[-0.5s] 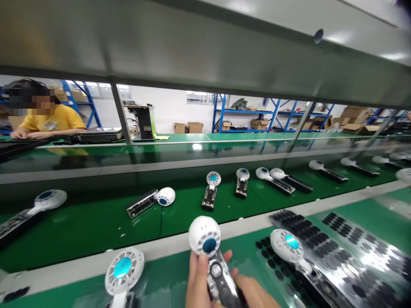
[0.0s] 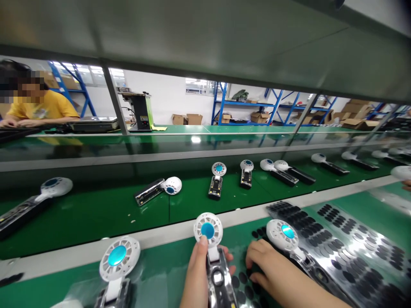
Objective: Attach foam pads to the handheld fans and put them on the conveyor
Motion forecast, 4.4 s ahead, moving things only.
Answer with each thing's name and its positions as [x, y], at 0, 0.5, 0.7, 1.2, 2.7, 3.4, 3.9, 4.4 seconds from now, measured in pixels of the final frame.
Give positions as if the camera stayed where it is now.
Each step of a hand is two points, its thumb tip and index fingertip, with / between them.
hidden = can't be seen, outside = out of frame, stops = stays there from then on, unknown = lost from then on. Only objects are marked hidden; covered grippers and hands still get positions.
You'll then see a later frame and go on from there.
white and black handheld fan: [215, 261] [219, 268] [219, 267] [220, 265] [240, 187] [300, 162] stops
white and black handheld fan: [217, 181] [217, 181] [217, 181] [217, 181] [217, 181] [233, 223] [222, 255] [224, 261]
left hand: [202, 231]/[220, 244] [208, 241]/[212, 236] [209, 241]/[211, 235] [211, 243]/[212, 236] unknown
right hand: [260, 275]/[248, 273] [239, 277]/[241, 284] [230, 279]/[232, 286] [234, 285]/[235, 291] [241, 187]/[240, 179] [245, 252]/[232, 242] [256, 280]/[242, 275] [254, 282]/[247, 284]

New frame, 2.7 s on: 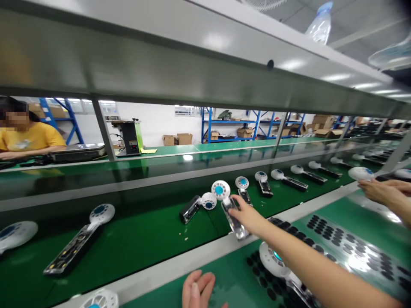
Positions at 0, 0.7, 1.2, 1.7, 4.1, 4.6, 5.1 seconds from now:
white and black handheld fan: [229, 210] [278, 182] stops
white and black handheld fan: [243, 190] [220, 257] [211, 300] outside [212, 200] stops
white and black handheld fan: [198, 206] [198, 206] [198, 206] [198, 206] [198, 206] [243, 209] [195, 304]
right hand: [231, 209]/[230, 200] [240, 288]/[226, 277] outside outside [238, 194]/[239, 192] [251, 241]/[242, 238] outside

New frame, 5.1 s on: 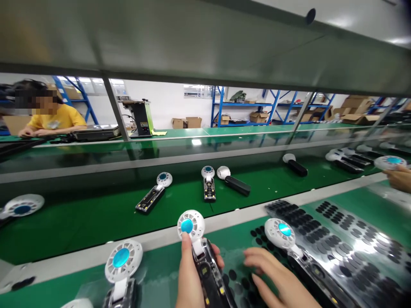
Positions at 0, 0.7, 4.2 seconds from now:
white and black handheld fan: [203, 258] [209, 262] [235, 167]
left hand: [189, 229]/[213, 245] [200, 232]/[221, 251] unknown
right hand: [252, 276]/[238, 268] [245, 284]/[238, 285] [245, 283]/[226, 273]

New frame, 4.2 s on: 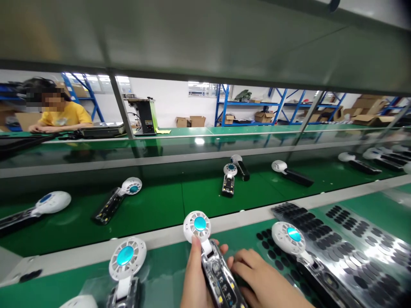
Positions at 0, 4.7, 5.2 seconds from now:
white and black handheld fan: [118, 200] [222, 285] [224, 290]
right hand: [250, 287]/[230, 275] outside [243, 292]/[240, 278]

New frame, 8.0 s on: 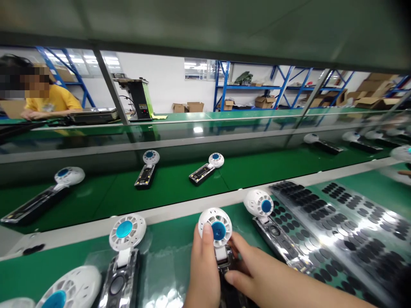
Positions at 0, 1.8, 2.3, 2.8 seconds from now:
white and black handheld fan: [222, 257] [306, 142] stops
white and black handheld fan: [207, 169] [237, 160] [201, 190] [198, 211]
left hand: [205, 222]/[213, 221] [235, 169]/[230, 167] [203, 190]/[205, 196] [195, 210]/[194, 209]
right hand: [234, 277]/[214, 239] [263, 193]/[254, 180] [226, 253]/[216, 253] unknown

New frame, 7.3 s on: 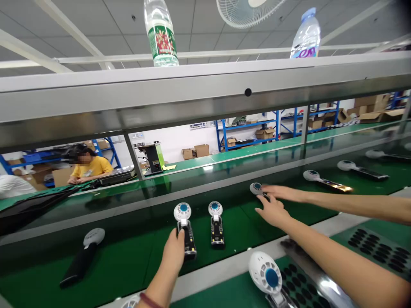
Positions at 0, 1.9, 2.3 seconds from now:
white and black handheld fan: [186, 229] [193, 233] [193, 233]
white and black handheld fan: [216, 224] hidden outside
right hand: [255, 207]/[256, 199] outside outside

